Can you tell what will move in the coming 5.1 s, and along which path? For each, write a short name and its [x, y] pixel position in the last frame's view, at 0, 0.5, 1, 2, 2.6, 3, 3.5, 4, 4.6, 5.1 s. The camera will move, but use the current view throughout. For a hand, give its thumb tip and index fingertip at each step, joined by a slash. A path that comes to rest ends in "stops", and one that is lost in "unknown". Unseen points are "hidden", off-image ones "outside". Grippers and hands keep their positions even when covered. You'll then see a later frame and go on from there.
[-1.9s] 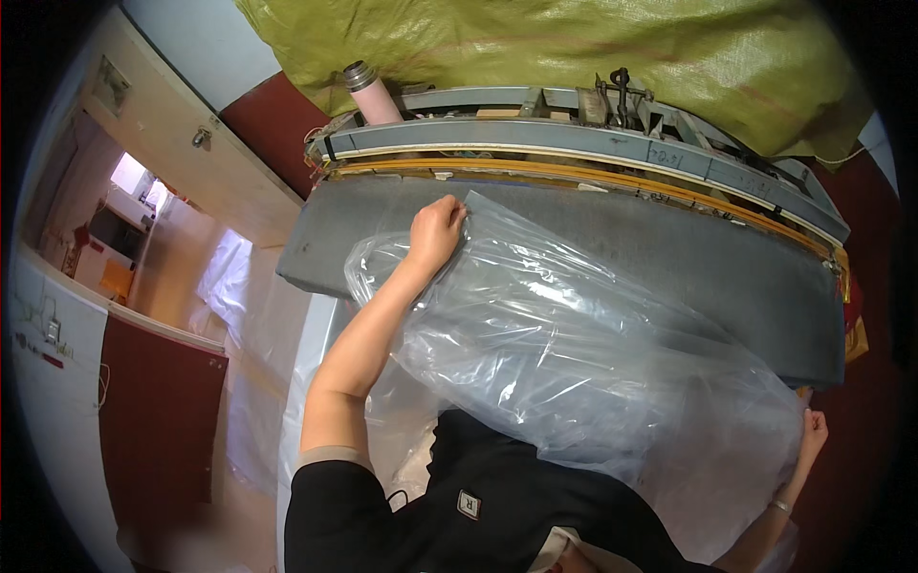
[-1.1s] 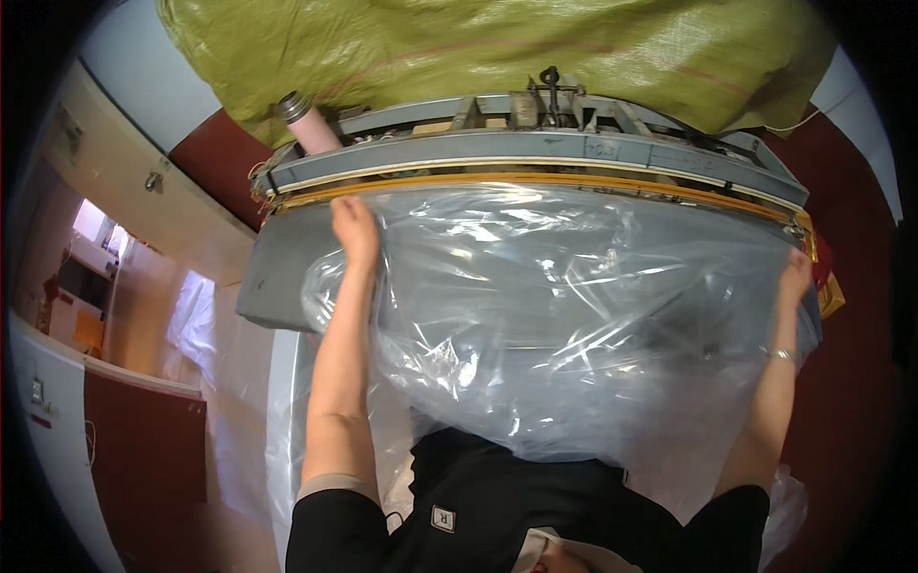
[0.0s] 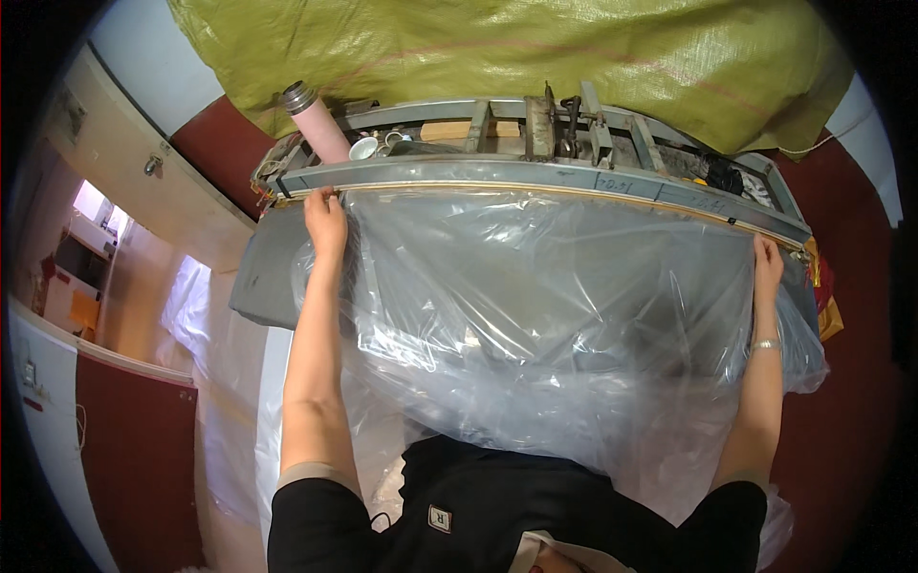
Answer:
clear plastic sheet: [552, 315] [558, 364] [511, 407] [546, 331] [621, 343] [634, 336] [555, 355] [545, 342] [540, 348] [550, 359]
left hand: [330, 197]/[326, 195] [391, 264]/[398, 263] [418, 336]/[414, 317] [290, 262]/[271, 251] [574, 454]/[586, 433] [404, 338]/[392, 302] [183, 353]/[187, 358] [288, 345]/[297, 345] [372, 388]/[379, 349] [382, 335]/[376, 327]
right hand: [762, 238]/[760, 244] [799, 313]/[800, 315] [425, 288]/[422, 281] [813, 323]/[812, 329] [805, 318]/[801, 325] [801, 302]/[800, 307] [808, 314]/[806, 315] stops

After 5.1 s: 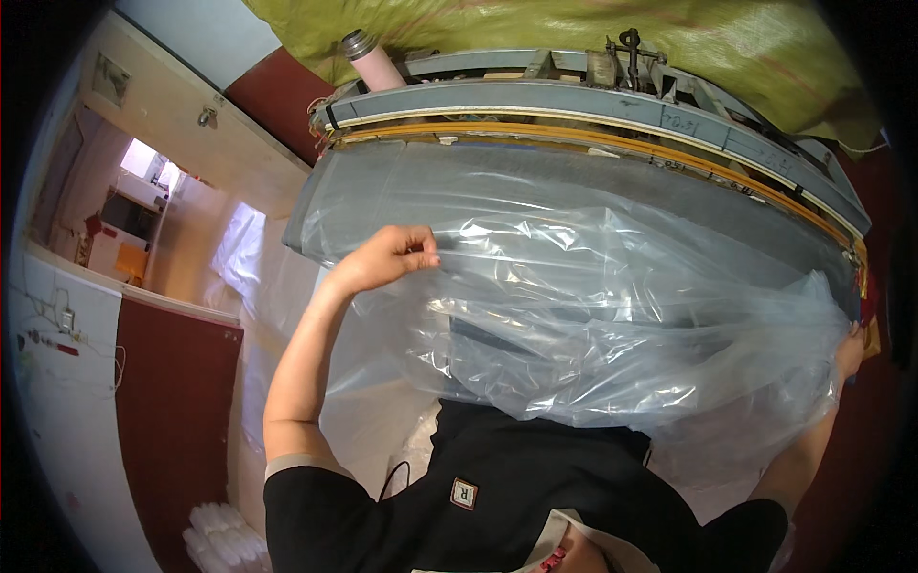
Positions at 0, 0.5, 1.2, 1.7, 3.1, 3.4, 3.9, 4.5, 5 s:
clear plastic sheet: [602, 315] [605, 317] [616, 311] [639, 277] [594, 267] [539, 271] [589, 297] [554, 282] [582, 304]
gray metal heat sealer press bar: [602, 105] [602, 105] [602, 105] [602, 105] [613, 131] [589, 103] stops
left hand: [437, 264]/[432, 255] [434, 192]/[428, 172] [486, 174]/[481, 170] [401, 116]/[404, 122] [403, 136]/[402, 136] [342, 180]/[333, 177] [387, 314]/[389, 309] [303, 210]/[293, 193] [417, 219]/[407, 187]
right hand: [856, 322]/[857, 327] [856, 324]/[856, 329] [873, 368]/[870, 367] [869, 282]/[868, 291] [847, 211]/[851, 212] [638, 166]/[645, 157] [786, 288]/[790, 299] [788, 291]/[790, 301] [796, 308]/[800, 318]

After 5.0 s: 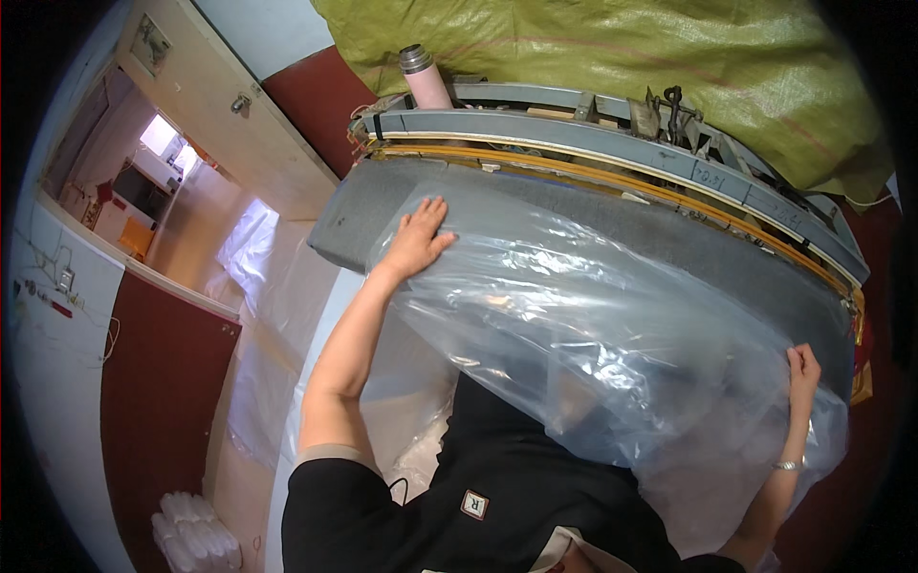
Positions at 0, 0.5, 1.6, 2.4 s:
clear plastic sheet: [602, 337] [613, 353] [628, 305] [614, 360]
left hand: [452, 239]/[445, 206] [484, 217]/[478, 192] [428, 151]/[426, 154] [545, 238]/[543, 226]
right hand: [795, 352]/[798, 361] [814, 396]/[813, 403] [818, 270]/[817, 275] [788, 456]/[790, 460]

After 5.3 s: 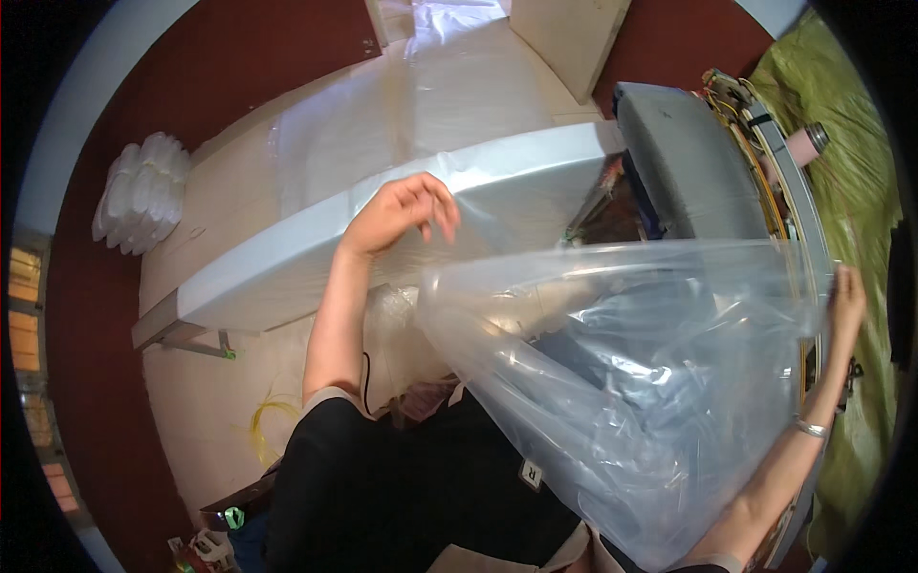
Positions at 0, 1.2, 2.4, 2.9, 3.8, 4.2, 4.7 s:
clear plastic sheet: [631, 380] [615, 416] [666, 465] [653, 472] [662, 479] [654, 476] [676, 521]
clear plastic sheet: [387, 186] [453, 231] [703, 293] [715, 332] [703, 348] [677, 359] [628, 369]
left hand: [410, 216]/[416, 215] [439, 161]/[440, 166] [800, 225]/[803, 218] [814, 248]/[822, 243] [725, 257]/[717, 250] [695, 313]/[699, 307] [523, 180]/[532, 176]
right hand: [865, 282]/[864, 282] [734, 288]/[733, 272] [786, 391]/[774, 389] [739, 359]/[729, 353] [777, 362]/[788, 343] [779, 375]/[781, 369] outside

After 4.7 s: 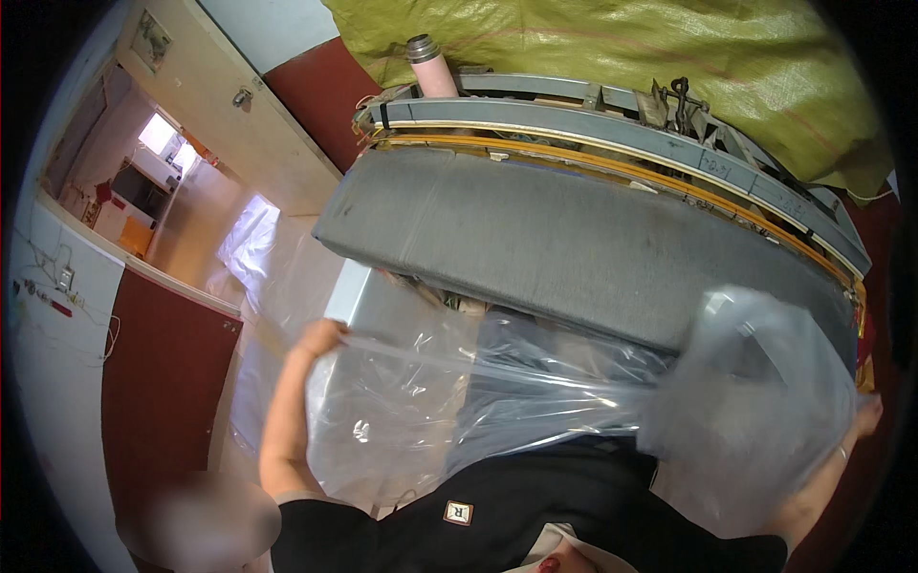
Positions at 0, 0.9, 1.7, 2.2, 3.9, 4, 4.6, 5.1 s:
clear plastic sheet: [703, 408] [671, 421] [625, 406] [651, 388] [637, 327] [630, 321] [635, 299] [592, 301]
clear plastic sheet: [502, 387] [562, 299] [611, 333] [581, 335] [634, 302] [632, 300] [635, 285] [590, 286]
gray metal heat sealer press bar: [638, 140] [638, 140] [638, 140] [638, 140] [638, 140] [638, 140] [638, 140] [621, 161]
left hand: [344, 344]/[347, 334] [402, 142]/[399, 142] [346, 232]/[381, 220] [190, 231]/[196, 228] [400, 154]/[402, 158] [402, 157]/[403, 161] [400, 142]/[398, 147] [407, 148]/[404, 146]
right hand: [879, 396]/[881, 400] [848, 373]/[849, 378] [848, 350]/[847, 358] [846, 343]/[844, 349] [847, 319]/[848, 318] [844, 313]/[845, 313] [835, 279]/[837, 283] [806, 200]/[810, 197]

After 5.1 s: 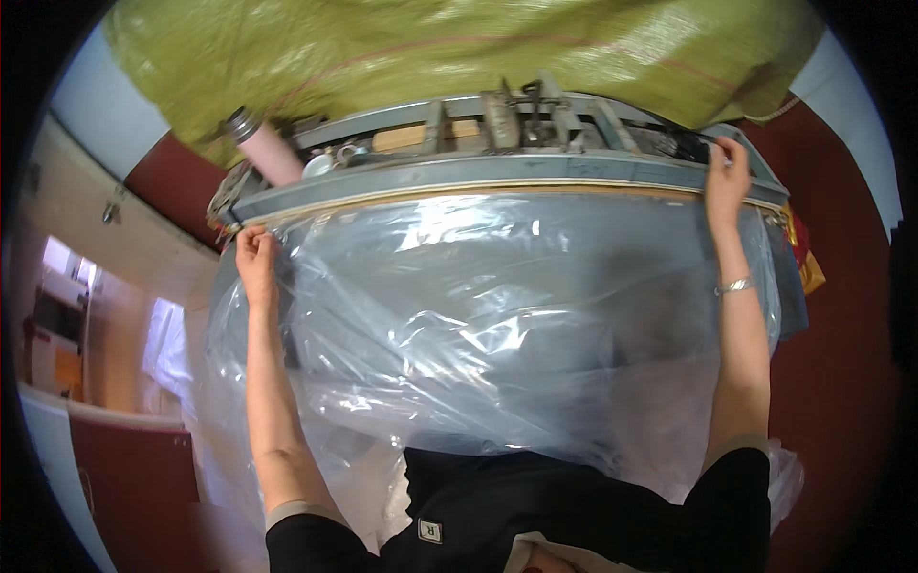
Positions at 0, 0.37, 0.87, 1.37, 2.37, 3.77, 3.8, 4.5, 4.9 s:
clear plastic sheet: [502, 329] [455, 360] [528, 324] [551, 360] [544, 372] [563, 361] [563, 361] [557, 347] [548, 322]
clear plastic sheet: [495, 315] [436, 349] [502, 315] [534, 348] [526, 362] [547, 348] [547, 348] [551, 331] [542, 314]
gray metal heat sealer press bar: [495, 169] [513, 148] stops
left hand: [266, 236]/[262, 234] [211, 289]/[210, 285] [388, 417]/[367, 379] [260, 363]/[276, 370] [349, 280]/[344, 266] [384, 244]/[381, 240] [383, 244]/[380, 240] [287, 236]/[286, 242] [290, 213]/[292, 221]
right hand: [718, 153]/[722, 147] [426, 268]/[435, 260] [769, 282]/[775, 286] [787, 283]/[791, 287] [796, 313]/[798, 323] [815, 305]/[811, 310] [814, 301]/[810, 306] [762, 224]/[764, 230] [752, 203]/[753, 211]

